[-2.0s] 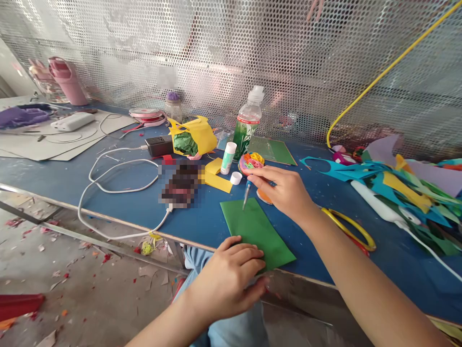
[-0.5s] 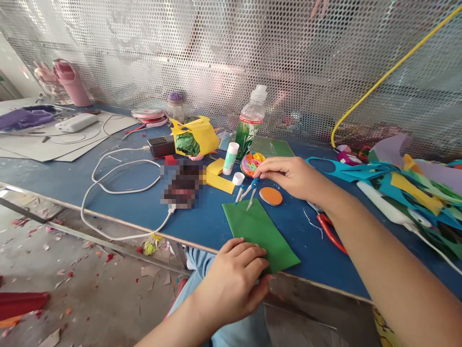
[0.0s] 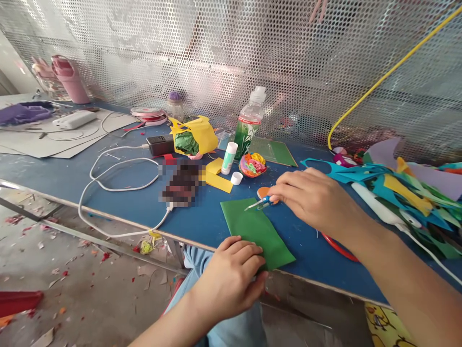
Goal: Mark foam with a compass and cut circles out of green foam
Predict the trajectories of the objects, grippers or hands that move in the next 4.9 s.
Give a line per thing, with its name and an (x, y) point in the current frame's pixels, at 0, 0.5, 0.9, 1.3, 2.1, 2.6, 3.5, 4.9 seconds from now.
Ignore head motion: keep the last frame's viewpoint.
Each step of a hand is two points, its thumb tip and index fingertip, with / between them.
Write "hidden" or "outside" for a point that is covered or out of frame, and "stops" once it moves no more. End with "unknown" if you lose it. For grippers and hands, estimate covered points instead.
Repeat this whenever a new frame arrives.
blue and white drawing compass: (261, 202) (240, 194) (264, 195) (269, 215) (257, 213) (276, 222) (261, 220) (269, 219)
left hand: (266, 275)/(270, 266) (266, 275)/(269, 266) (263, 281)/(264, 269) (248, 258)/(254, 253) (242, 261)/(250, 258) stops
right hand: (275, 190)/(271, 196) (244, 173)/(246, 179) (281, 183)/(302, 201) (284, 203)/(300, 220) (268, 195)/(276, 204) (302, 219)/(321, 233) (260, 187)/(283, 206) (276, 207)/(267, 206)

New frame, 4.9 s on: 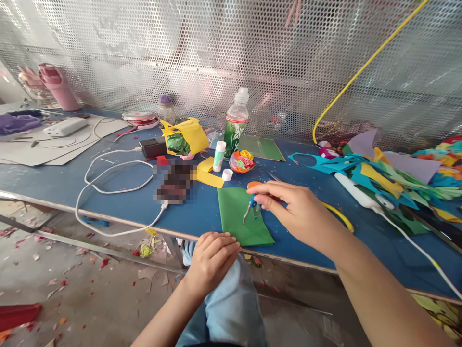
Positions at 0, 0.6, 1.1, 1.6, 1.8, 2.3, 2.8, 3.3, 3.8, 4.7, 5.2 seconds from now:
blue and white drawing compass: (252, 207) (254, 220) (259, 222) (258, 218) (259, 215) (263, 207) (263, 207) (263, 206) (261, 209) (240, 208) (254, 205)
right hand: (257, 196)/(250, 197) (256, 206)/(253, 210) (275, 211)/(265, 214) (270, 204)/(262, 206) (270, 200)/(266, 203) (273, 186)/(270, 187) (272, 186)/(271, 185) (271, 186)/(271, 185) (269, 190)/(267, 190) (243, 186)/(245, 189) (268, 190)/(276, 200)

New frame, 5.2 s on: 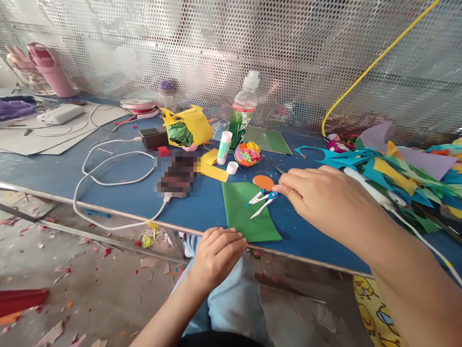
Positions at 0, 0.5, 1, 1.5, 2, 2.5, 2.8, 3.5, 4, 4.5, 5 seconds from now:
blue and white drawing compass: (263, 200) (267, 211) (268, 213) (258, 201) (265, 204) (257, 215) (252, 202) (245, 208) (263, 220) (271, 183) (257, 181)
left hand: (242, 247)/(247, 242) (242, 246)/(246, 242) (242, 246)/(246, 243) (241, 247)/(246, 243) (242, 247)/(246, 243) (241, 246)/(246, 242) (241, 246)/(246, 243) (241, 246)/(245, 242) (241, 246)/(246, 242) (241, 252)/(246, 242) (232, 214)/(229, 199)
right hand: (280, 184)/(287, 195) (281, 203)/(293, 211) (267, 190)/(291, 203) (268, 187)/(264, 195) (294, 197)/(267, 203) (267, 192)/(265, 201) (262, 184)/(266, 190) (262, 206)/(259, 220) (306, 210)/(273, 218) (284, 164)/(278, 159) (267, 163)/(263, 160)

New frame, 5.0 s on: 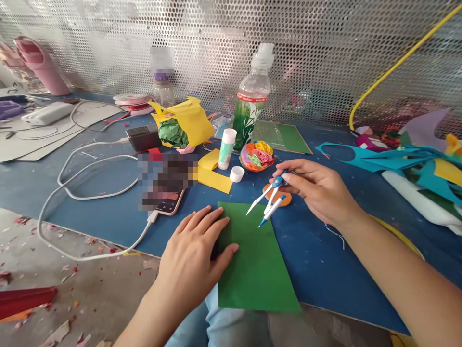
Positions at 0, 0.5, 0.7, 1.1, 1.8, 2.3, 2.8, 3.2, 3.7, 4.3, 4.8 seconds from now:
green foam sheet: (254, 257) (253, 256) (253, 255) (252, 255) (249, 258) (249, 257) (249, 257) (250, 258) (250, 257) (252, 257) (238, 245)
blue and white drawing compass: (269, 198) (268, 200) (269, 198) (256, 218) (241, 198) (260, 210) (254, 215) (250, 219) (247, 201) (270, 194) (301, 173)
left hand: (234, 244)/(230, 219) (234, 243)/(229, 218) (235, 244)/(230, 219) (234, 245)/(229, 219) (234, 247)/(226, 219) (233, 247)/(225, 220) (234, 247)/(226, 219) (234, 246)/(226, 219) (233, 246)/(225, 218) (231, 247)/(223, 218) (231, 244)/(221, 213)
right hand: (283, 174)/(277, 169) (282, 177)/(275, 170) (282, 181)/(275, 172) (264, 209)/(252, 208) (251, 175)/(252, 180) (273, 202)/(292, 208) (246, 191)/(283, 208) (253, 200)/(283, 214) (258, 194)/(261, 200) (301, 178)/(292, 180) (327, 168)/(321, 174)

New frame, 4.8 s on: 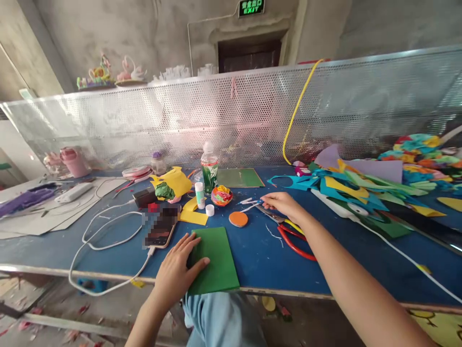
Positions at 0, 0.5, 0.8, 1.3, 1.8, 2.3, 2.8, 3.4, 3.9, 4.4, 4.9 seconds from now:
green foam sheet: (213, 258) (213, 258) (213, 257) (216, 260) (218, 267) (219, 270) (222, 265) (224, 253) (227, 257) stops
blue and white drawing compass: (252, 203) (262, 203) stops
left hand: (206, 256)/(201, 239) (213, 240)/(200, 239) (214, 242)/(204, 228) (228, 265)/(208, 230) (210, 263)/(203, 254) (209, 282)/(208, 260) (200, 271)/(213, 260) (215, 262)/(210, 242) (213, 268)/(220, 262) (217, 266)/(219, 261) (212, 264)/(219, 253)
right hand: (262, 197)/(262, 201) (271, 195)/(272, 195) (275, 197)/(276, 196) (273, 193)/(268, 191) (247, 294)/(240, 270) (294, 238)/(299, 224) (246, 259)/(232, 264) (239, 254)/(232, 242) (243, 256)/(233, 245) stops

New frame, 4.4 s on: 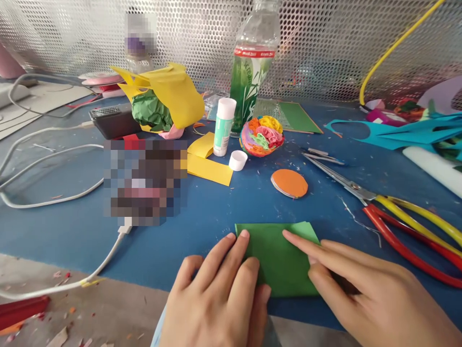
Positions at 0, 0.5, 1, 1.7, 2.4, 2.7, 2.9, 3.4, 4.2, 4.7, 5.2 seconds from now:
green foam sheet: (277, 260) (279, 258) (296, 259) outside hidden hidden hidden hidden hidden hidden hidden
scissors with red and yellow handles: (383, 209) (383, 209) (383, 209) (383, 209) (383, 209) (383, 209) (387, 215) outside hidden hidden hidden
left hand: (258, 280)/(258, 265) (249, 276)/(259, 249) (256, 281)/(254, 254) outside/(276, 328) unknown
right hand: (311, 261)/(283, 230) (312, 255)/(281, 229) (295, 345)/(264, 294) outside unknown

